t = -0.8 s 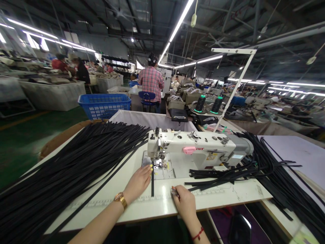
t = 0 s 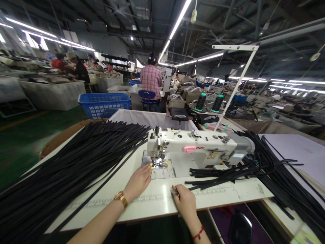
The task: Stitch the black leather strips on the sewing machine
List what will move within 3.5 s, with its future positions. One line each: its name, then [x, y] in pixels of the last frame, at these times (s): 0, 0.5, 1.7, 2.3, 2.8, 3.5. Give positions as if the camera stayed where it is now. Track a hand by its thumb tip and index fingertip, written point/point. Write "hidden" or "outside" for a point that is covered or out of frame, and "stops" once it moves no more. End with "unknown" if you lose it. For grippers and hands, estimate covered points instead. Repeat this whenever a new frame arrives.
black leather strip: hidden hidden hidden [234, 177] [229, 183] [221, 194]
small metal thread snips: [175, 192] [174, 191] [196, 197] hidden hidden [156, 175]
left hand: [150, 176]/[154, 169] [150, 175]/[154, 168] [147, 159]/[146, 162] [147, 159]/[146, 163] [141, 162]/[144, 159] [148, 174]/[153, 169]
right hand: [176, 190]/[176, 194] [176, 189]/[176, 194] [195, 193]/[191, 191] [214, 186]/[210, 184] unknown

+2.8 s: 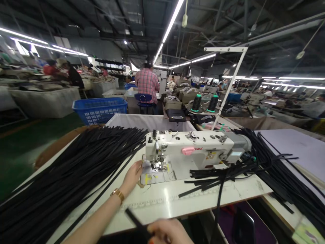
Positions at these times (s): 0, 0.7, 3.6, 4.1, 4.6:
black leather strip: hidden hidden [154, 136] [155, 133] [146, 131]
black leather strip: [229, 182] [222, 193] hidden hidden [150, 149]
left hand: [141, 167]/[144, 163] [149, 178]/[153, 173] [151, 142]/[152, 142] [153, 140]/[153, 140] [149, 131]/[149, 135]

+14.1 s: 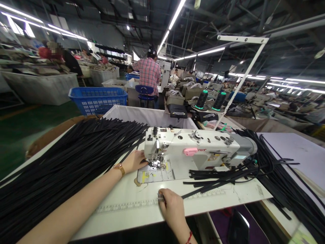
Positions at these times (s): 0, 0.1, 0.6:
black leather strip: [139, 143] [139, 143] [130, 150]
left hand: [147, 162]/[148, 161] [147, 162]/[148, 160] [140, 168]/[147, 166]

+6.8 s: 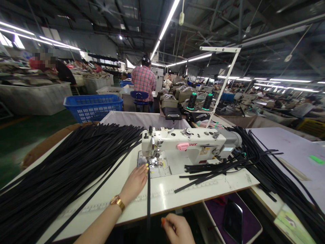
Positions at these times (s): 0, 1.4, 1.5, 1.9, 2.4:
black leather strip: [149, 200] [148, 172] [148, 169] [148, 165] hidden

